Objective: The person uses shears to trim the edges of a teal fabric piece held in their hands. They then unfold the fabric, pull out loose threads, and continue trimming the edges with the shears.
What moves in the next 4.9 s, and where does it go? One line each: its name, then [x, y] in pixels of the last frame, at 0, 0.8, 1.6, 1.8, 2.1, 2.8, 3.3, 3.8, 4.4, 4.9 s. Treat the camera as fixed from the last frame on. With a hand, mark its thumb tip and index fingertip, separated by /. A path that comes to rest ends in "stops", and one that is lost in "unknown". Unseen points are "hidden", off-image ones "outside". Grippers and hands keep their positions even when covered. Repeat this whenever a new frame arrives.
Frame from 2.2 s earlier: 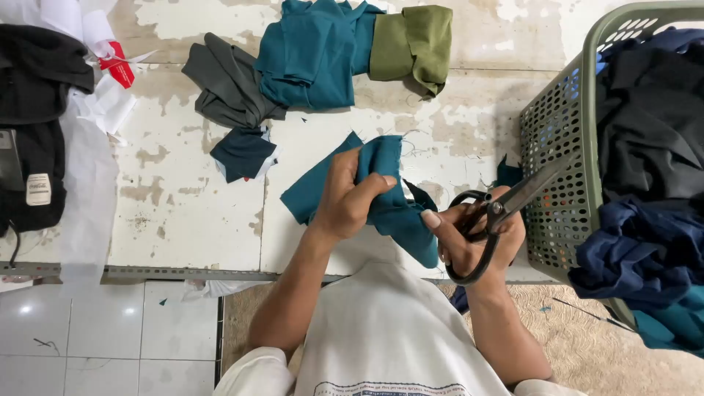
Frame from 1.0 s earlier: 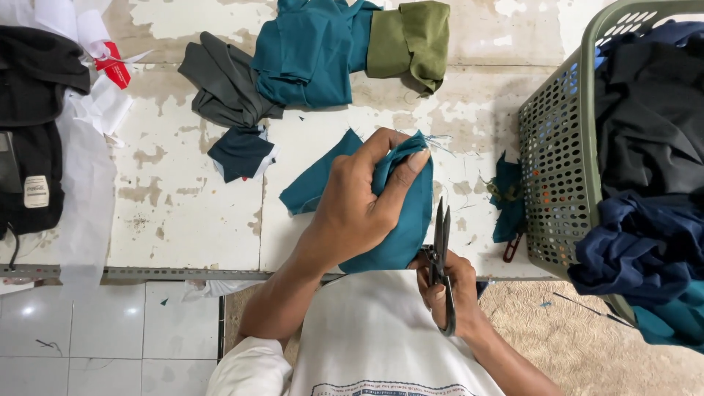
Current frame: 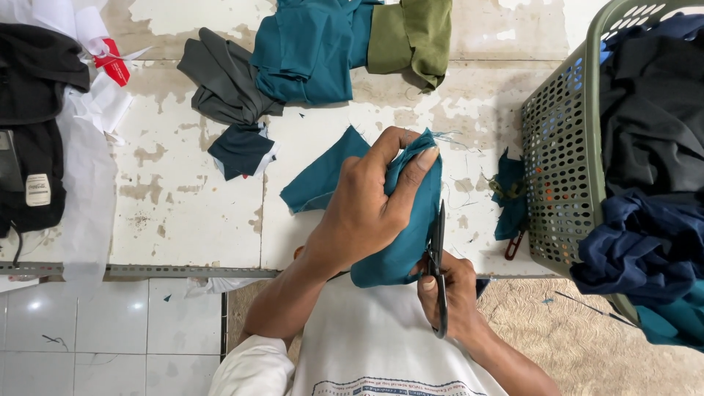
black-handled shears: [437, 260] [439, 256] [441, 254] [441, 253] [442, 252] [445, 249] [446, 248] [451, 245] [454, 245] [488, 229]
teal fabric piece: [409, 223] [416, 226] [421, 227] [422, 227] [425, 228] [428, 231] [430, 229] [434, 230] [437, 231] [432, 223]
left hand: [428, 159]/[419, 160] [432, 159]/[427, 157] [436, 162]/[431, 155] [437, 163]/[434, 156] [441, 165]/[434, 157] [446, 166]/[438, 160] [445, 167]/[439, 159] [448, 174]/[442, 161] [454, 176]/[439, 170] [446, 180]/[422, 188]
right hand: [427, 279]/[413, 277] [425, 270]/[424, 277] [433, 278]/[424, 274] [434, 283]/[427, 274] [432, 283]/[430, 274] [432, 265]/[449, 277] [436, 275]/[432, 270] [438, 269]/[442, 272] [443, 272]/[432, 267] [475, 242]/[461, 238]

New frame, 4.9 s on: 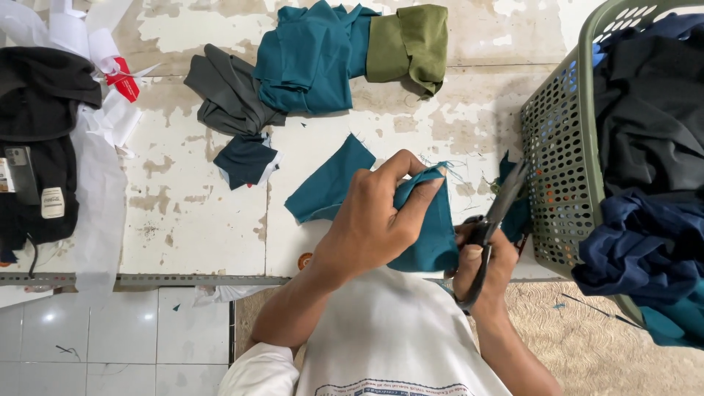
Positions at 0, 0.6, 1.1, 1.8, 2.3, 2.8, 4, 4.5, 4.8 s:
black-handled shears: [484, 231] [505, 211] [511, 206] [520, 203] [527, 188] [473, 225] [533, 207] [553, 207] [526, 212]
teal fabric piece: [427, 225] [404, 221] [403, 220] [402, 236] [401, 224] [402, 217] [407, 235] [409, 236] [405, 227]
left hand: [436, 182]/[415, 191] [413, 191]/[404, 208] [416, 197]/[419, 206] [415, 214]/[420, 226] [413, 209]/[404, 225] [408, 194]/[409, 211] [408, 210]/[407, 232] [411, 211]/[408, 232] [407, 201]/[406, 222]
right hand: [471, 244]/[458, 240] [441, 216]/[470, 225] [436, 219]/[469, 227] [451, 186]/[474, 212] [481, 183]/[505, 196] [478, 252]/[440, 240] [449, 203]/[481, 214] [468, 193]/[498, 210] [499, 217]/[487, 227]

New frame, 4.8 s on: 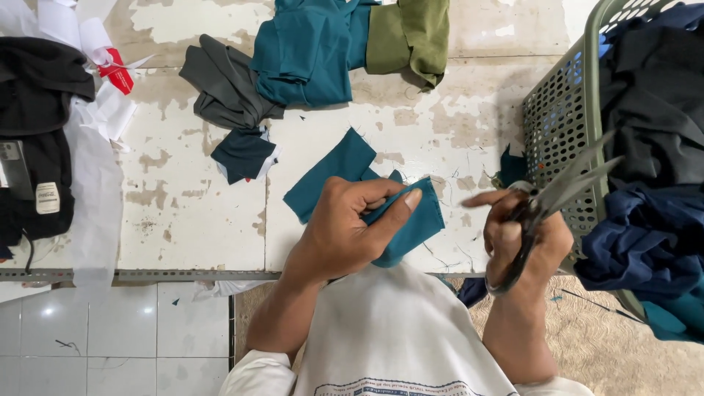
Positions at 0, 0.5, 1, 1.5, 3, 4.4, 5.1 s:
black-handled shears: [535, 208] [461, 249] [457, 248] [453, 250] [449, 240] [501, 195] [491, 171]
teal fabric piece: [411, 223] [414, 219] [418, 224] [416, 226] [401, 213] [398, 223] [380, 205]
left hand: [413, 197]/[413, 218] [417, 195]/[406, 214] [423, 200]/[407, 224] [423, 203]/[413, 222] [410, 186]/[410, 204] [406, 204]/[404, 222] [385, 174]/[387, 196]
right hand: [508, 214]/[494, 223] [446, 272]/[454, 274] [448, 272]/[449, 275] [447, 274]/[443, 279] [445, 272]/[425, 261] [438, 187]/[462, 195] [447, 169]/[465, 181]

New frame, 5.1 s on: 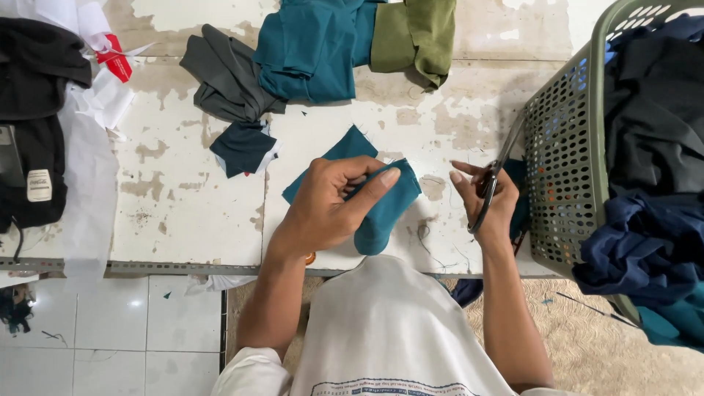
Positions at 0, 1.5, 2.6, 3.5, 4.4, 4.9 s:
black-handled shears: [493, 174] [437, 160] [447, 178] [461, 178] [511, 170] [476, 178]
teal fabric piece: [385, 205] [342, 187] [351, 196] [357, 198] [369, 196] [379, 203]
left hand: [392, 173]/[392, 195] [297, 145]/[307, 161] [319, 148]/[339, 171] [328, 146]/[352, 165] [358, 153]/[363, 173] [383, 165]/[381, 185]
right hand: [449, 171]/[467, 183] [396, 172]/[414, 177] [387, 206]/[418, 198] [401, 200]/[431, 193] [440, 175]/[472, 185] [410, 199]/[445, 193]

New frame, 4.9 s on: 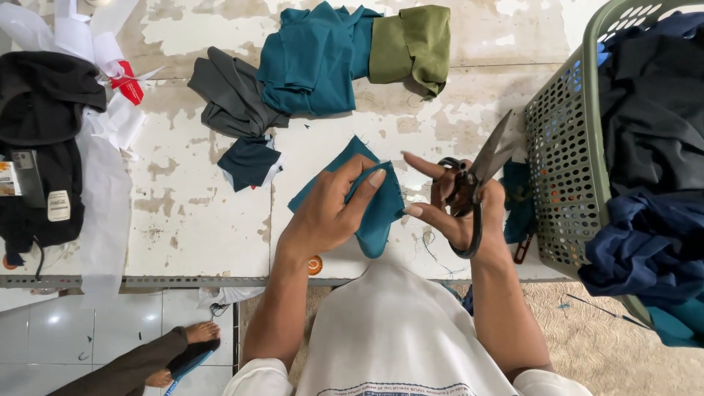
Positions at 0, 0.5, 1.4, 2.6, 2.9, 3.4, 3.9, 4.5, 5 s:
black-handled shears: [471, 181] [478, 182] [500, 168] [528, 152] [482, 170] [487, 174] [537, 146] [471, 176] [498, 160]
teal fabric piece: [376, 209] [382, 214] [381, 218] [389, 217] [394, 215] [395, 219] stops
left hand: [378, 173]/[378, 192] [385, 182]/[382, 200] [402, 196]/[396, 204] [404, 196]/[400, 210] [411, 193]/[407, 206] [411, 199]/[410, 205] [407, 202]/[405, 208] [406, 189]/[401, 212] [406, 198]/[394, 222]
right hand: [408, 204]/[442, 197] [417, 191]/[448, 196] [437, 178]/[468, 186] [465, 162]/[496, 173] [428, 198]/[456, 201] [431, 196]/[460, 194] [467, 158]/[501, 166] [427, 191]/[446, 199] [442, 176]/[463, 181]

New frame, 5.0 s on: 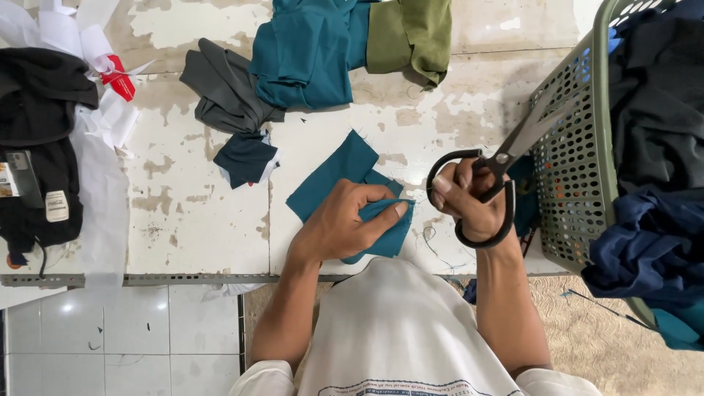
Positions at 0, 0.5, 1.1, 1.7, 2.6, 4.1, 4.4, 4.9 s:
black-handled shears: [498, 163] [483, 168] [481, 173] [472, 185] [446, 212] [424, 187] [427, 173] [429, 168]
teal fabric piece: [385, 228] [386, 212] [389, 216] [381, 214] [381, 210] [361, 199] [360, 201] [358, 207]
left hand: [401, 205]/[390, 229] [402, 181]/[399, 205] [401, 186]/[399, 210] [391, 182]/[395, 204] [392, 170]/[402, 180] [393, 243]/[396, 245] [379, 260]/[383, 259] [354, 250]/[397, 244]
right hand: [440, 179]/[461, 185] [426, 184]/[452, 191] [413, 185]/[446, 190] [461, 191]/[440, 198] [442, 220]/[416, 232] [390, 201]/[411, 200] [388, 189]/[415, 186] [382, 186]/[409, 184]

